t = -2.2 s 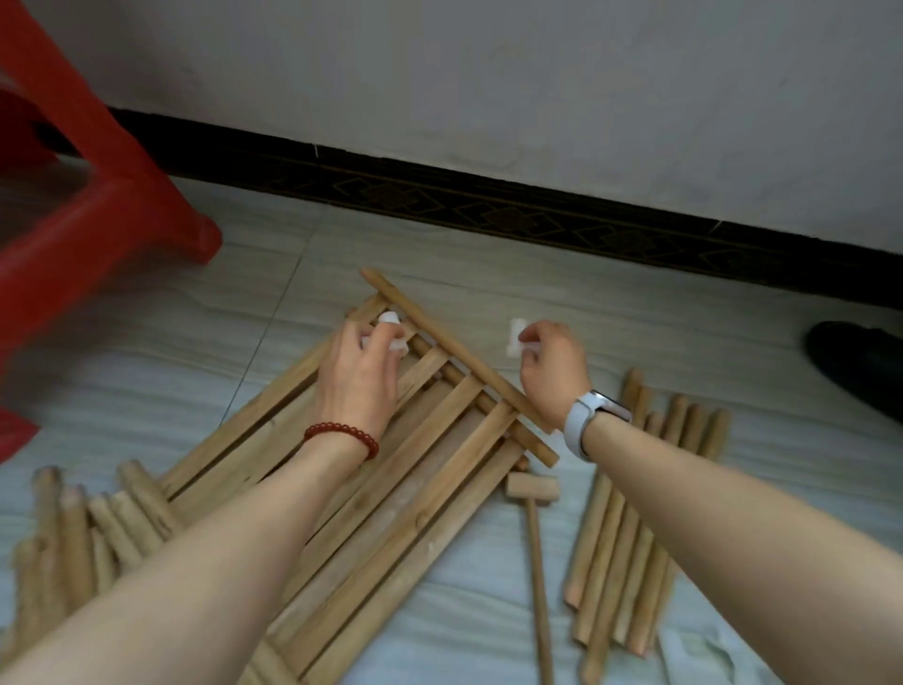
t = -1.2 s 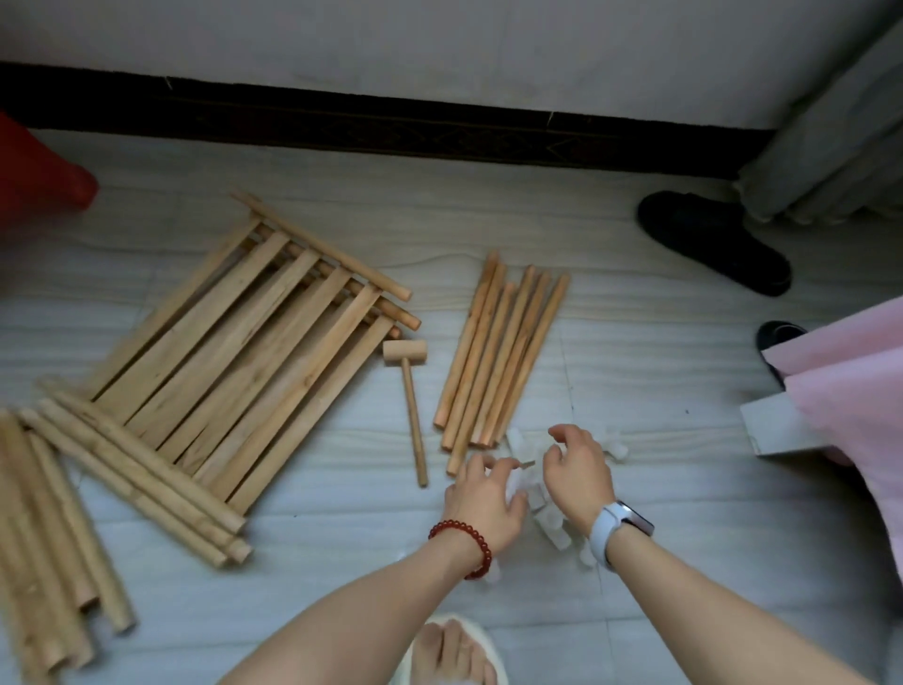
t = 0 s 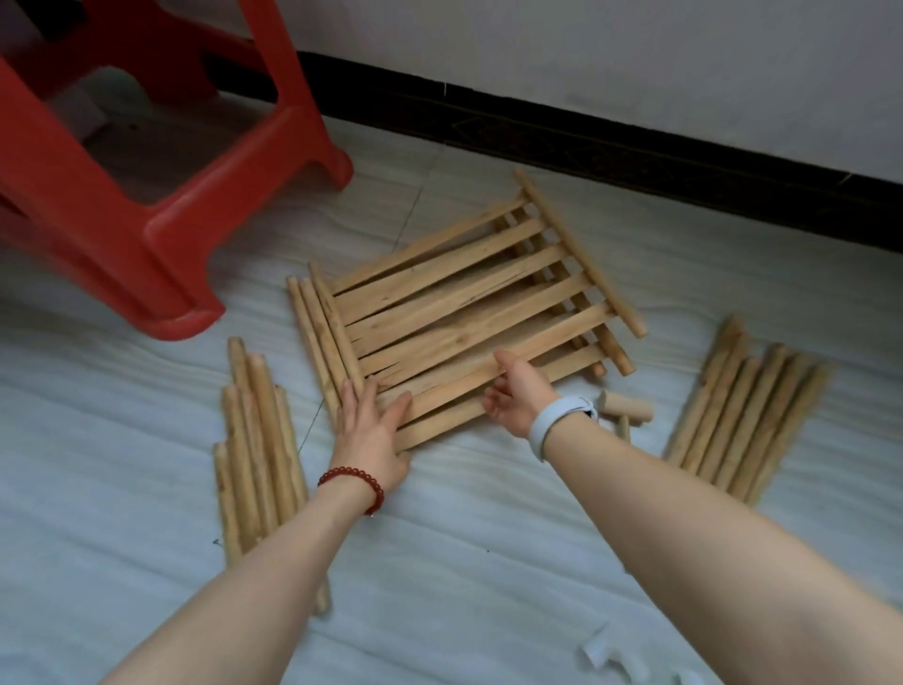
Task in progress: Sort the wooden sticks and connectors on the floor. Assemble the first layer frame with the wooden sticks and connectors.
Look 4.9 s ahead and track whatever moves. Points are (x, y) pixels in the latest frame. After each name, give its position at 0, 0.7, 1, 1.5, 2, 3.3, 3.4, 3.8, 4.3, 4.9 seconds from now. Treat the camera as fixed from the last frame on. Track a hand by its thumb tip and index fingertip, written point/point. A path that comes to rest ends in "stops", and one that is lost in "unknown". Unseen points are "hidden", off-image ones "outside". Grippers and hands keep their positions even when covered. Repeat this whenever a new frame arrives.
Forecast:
slatted wooden shelf panel: (459, 299) (531, 301) (540, 456) (532, 478) (561, 555) outside outside hidden hidden hidden
white plastic connector: (614, 655) (614, 655) (614, 655) (597, 638) (657, 460) hidden hidden hidden hidden hidden
left hand: (402, 443)/(405, 382) (407, 370)/(317, 336) (359, 447)/(354, 437) (365, 426)/(358, 413) (351, 320)/(361, 327) (523, 684)/outside (544, 660)/outside unknown
right hand: (489, 355)/(489, 370) (587, 367)/(576, 364) (619, 510)/(600, 518) (608, 613)/(592, 602) (639, 436)/(665, 420) unknown

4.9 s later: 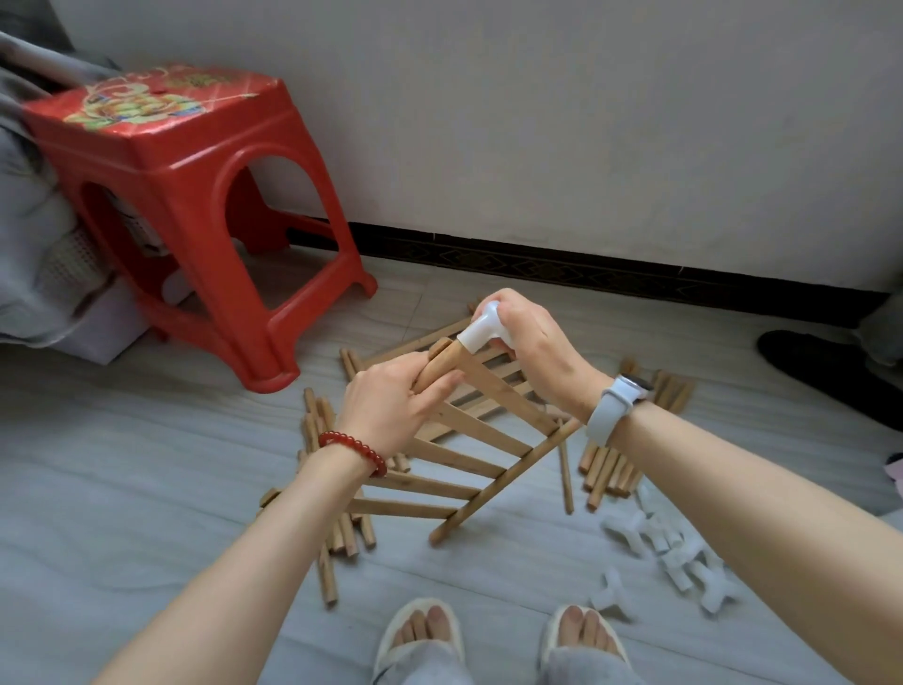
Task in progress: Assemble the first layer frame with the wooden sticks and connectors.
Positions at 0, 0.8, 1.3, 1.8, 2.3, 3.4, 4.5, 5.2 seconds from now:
slatted wooden shelf panel: (440, 455) (479, 490) (469, 517) (487, 517) (509, 492) (534, 483) (516, 478) (521, 478)
white plastic connector: (487, 326) (382, 349) (390, 401) (394, 402) (404, 380) (398, 434) (398, 422) (392, 422)
white plastic connector: (611, 593) (611, 593) (604, 586) (607, 482) (653, 451) (762, 454) (719, 441) (693, 416)
left hand: (457, 368)/(429, 396) (371, 385)/(385, 420) (382, 430)/(391, 457) (391, 438)/(396, 442) (404, 414)/(396, 406) (588, 445)/(606, 438) (591, 435)/(606, 427) (582, 430)/(592, 417)
right hand: (495, 297)/(468, 320) (603, 420)/(620, 415) (606, 606)/(592, 570) (607, 461)/(600, 456) (627, 442)/(632, 430) (722, 417)/(729, 448) (685, 441)/(681, 402) (665, 409)/(678, 407)

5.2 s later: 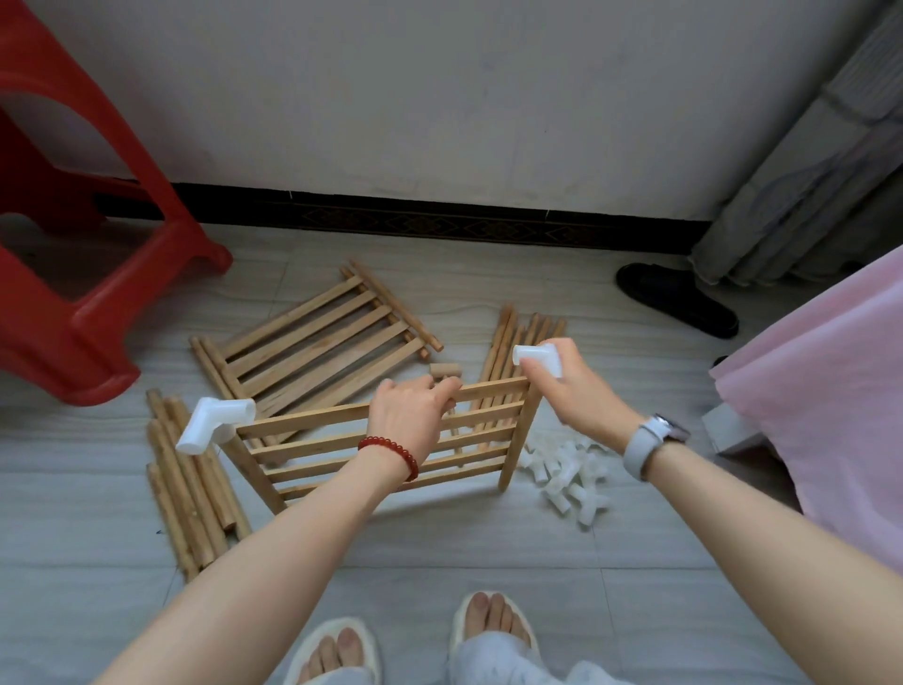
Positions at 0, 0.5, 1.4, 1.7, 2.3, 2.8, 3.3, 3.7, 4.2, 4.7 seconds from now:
slatted wooden shelf panel: (392, 449) (387, 414) (390, 395) (360, 400) (333, 458) (305, 470) (331, 476) (356, 482) (403, 477) (417, 480)
white plastic connector: (213, 421) (237, 339) (291, 480) (297, 501) (373, 578) (372, 596) (393, 597) (446, 600) (499, 556) (508, 546)
white plastic connector: (539, 359) (492, 303) (237, 259) (153, 338) (74, 539) (113, 556) (149, 572) (175, 584) (282, 547) (300, 533)
white plastic connector: hidden hidden (542, 242) (464, 223) (389, 244) (311, 274) (294, 314) (294, 329) (256, 386) (268, 404)
left hand: (448, 388)/(458, 373) (394, 349)/(430, 318) (314, 349)/(292, 326) (266, 374)/(267, 395) (263, 367)/(279, 357) (259, 368)/(271, 308) (266, 379)/(277, 316) (253, 383)/(278, 346) (231, 329)/(281, 364) (243, 368)/(270, 376)
right hand: (518, 355)/(534, 350) (519, 455)/(523, 446) (535, 244)/(520, 264) (455, 226)/(444, 255) (381, 259)/(361, 280) (315, 276)/(291, 295) (305, 293)/(255, 290) (318, 357)/(313, 324) (357, 421)/(368, 425) (354, 434)/(363, 435)

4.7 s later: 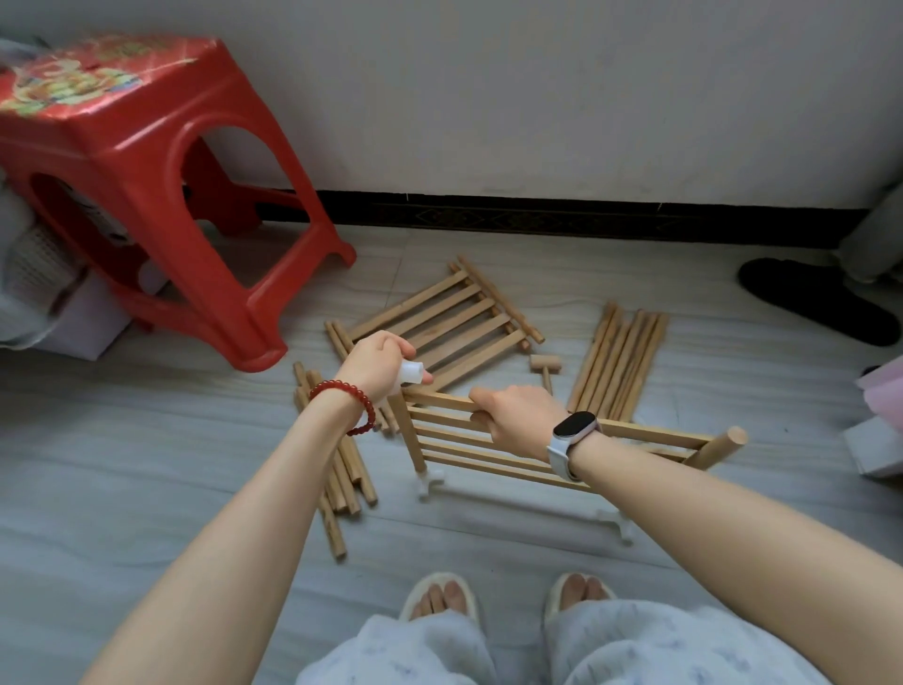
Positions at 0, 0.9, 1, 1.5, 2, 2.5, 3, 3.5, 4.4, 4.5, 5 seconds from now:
slatted wooden shelf panel: (529, 452) (531, 450) (546, 451) (512, 431) (506, 412) (503, 414) (497, 417) (494, 420) (485, 426) (486, 426) (474, 418)
white plastic connector: (617, 521) (632, 537) (641, 540) (611, 535) (604, 508) (604, 495) (603, 496) (594, 502) (590, 504) (591, 503) (580, 450)
white plastic connector: (429, 483) (431, 496) (436, 500) hidden hidden hidden hidden hidden hidden hidden (406, 457)
white plastic connector: (408, 373) (393, 341) (392, 338) (384, 322) (390, 306) (367, 323) (351, 341) (349, 344) (343, 354) (344, 358) (331, 401)
white plastic connector: hidden hidden hidden hidden hidden (659, 469) (703, 355) (680, 366) (637, 354) (637, 354) (647, 378)
left hand: (389, 343)/(410, 350) (417, 334)/(408, 361) (445, 360)/(419, 388) (572, 396)/(576, 378) (550, 364)/(546, 358) (541, 369)/(538, 364) (556, 377)/(554, 377) (553, 378)/(553, 379) (546, 376)/(548, 378) (546, 374)/(548, 376) (539, 406)/(537, 402)
right hand: (473, 406)/(480, 408) (577, 393)/(574, 395) (638, 380)/(648, 397) (655, 351)/(639, 377) (651, 482)/(652, 454) (660, 474)/(655, 463) (711, 351)/(690, 334) (695, 343)/(655, 329) (638, 356)/(628, 358) (639, 358)/(623, 359) (659, 306)/(643, 366)

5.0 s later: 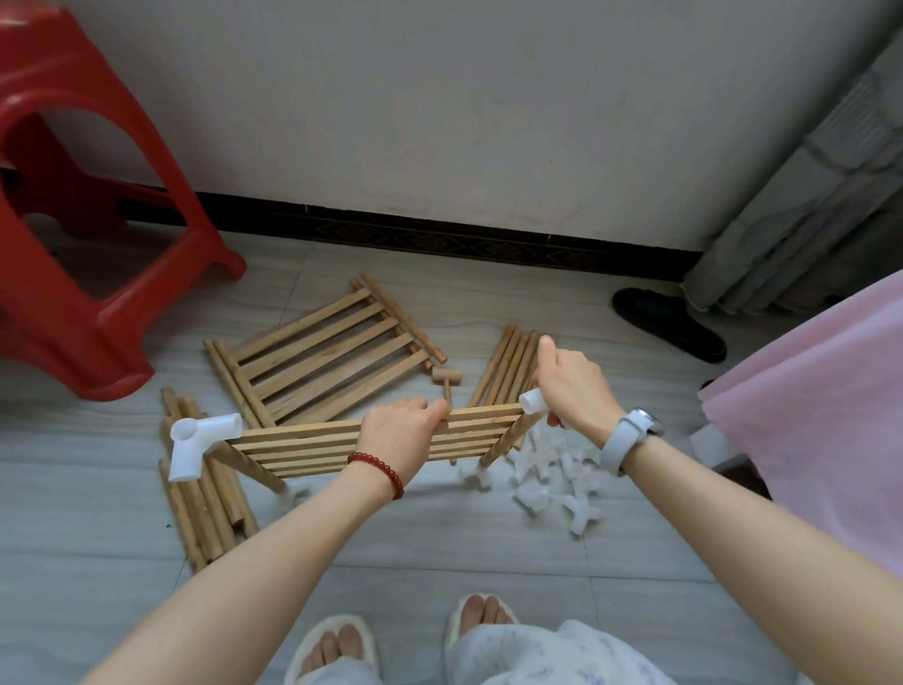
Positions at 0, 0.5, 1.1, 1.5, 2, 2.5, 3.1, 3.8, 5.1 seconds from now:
slatted wooden shelf panel: (370, 448) (365, 442) (370, 440) (347, 396) (352, 380) (354, 369) (343, 405) (368, 437) (338, 430)
white plastic connector: (476, 473) (472, 472) (473, 473) (453, 456) (455, 445) (469, 420) (437, 471) (456, 498) (427, 493)
white plastic connector: (292, 496) (292, 493) (296, 475) (298, 465) (300, 454) (305, 443) (240, 466) (255, 507) (230, 499)
white plastic connector: (200, 439) (199, 438) (203, 425) (185, 324) (225, 289) (194, 298) (180, 334) hidden (211, 373)
white plastic connector: (535, 401) (530, 404) (522, 392) (473, 310) (456, 286) (458, 272) (499, 378) hidden hidden
round wooden stick: (538, 383) (538, 383) (538, 383) (538, 383) (535, 389) (540, 376) (440, 312) (455, 361) (405, 364)
left hand: (437, 431)/(434, 428) (429, 433)/(431, 428) (435, 396)/(442, 392) (385, 336)/(394, 326) (380, 322)/(386, 318) (379, 304)/(392, 299) (392, 364)/(416, 354) (222, 357)/(232, 341) (184, 349)/(206, 369)
right hand: (543, 334)/(531, 390) (545, 344)/(535, 381) (550, 345)/(534, 372) (549, 373)/(532, 375) (532, 405)/(541, 406) (532, 376)/(528, 388) (468, 352)/(477, 351) (481, 380)/(489, 372) (422, 368)/(433, 368)

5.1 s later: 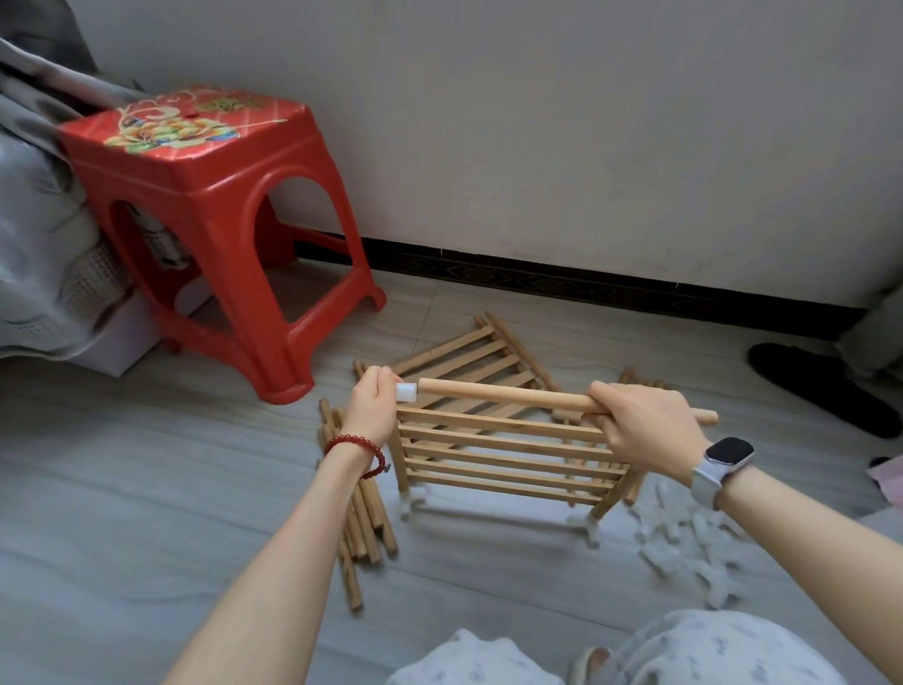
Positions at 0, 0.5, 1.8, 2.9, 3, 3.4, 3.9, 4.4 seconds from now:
slatted wooden shelf panel: (501, 455) (506, 461) (529, 451) stops
white plastic connector: (586, 527) (586, 524) (605, 513) (626, 503) (628, 505) stops
white plastic connector: (411, 501) (414, 498) (437, 494) hidden hidden hidden hidden hidden
white plastic connector: (402, 391) (401, 394) (391, 389) (400, 404) (399, 401) (401, 411) stops
white plastic connector: hidden hidden (659, 416) (670, 429) (671, 434) (688, 443) (697, 433) (706, 413)
round wooden stick: (567, 401) (568, 387) (539, 389) (542, 405) (539, 403) (540, 412) stops
left hand: (384, 369)/(400, 388) (383, 367)/(398, 392) (480, 375)/(468, 390) (581, 450)/(580, 409) (576, 447)/(577, 410) (595, 417)/(589, 399) stops
right hand: (583, 407)/(596, 408) (593, 396)/(599, 386) (629, 429)/(636, 376) (685, 418)/(678, 407) (682, 424)/(670, 409) (671, 435)/(674, 412) (694, 434)/(674, 401) (683, 421)/(711, 414)

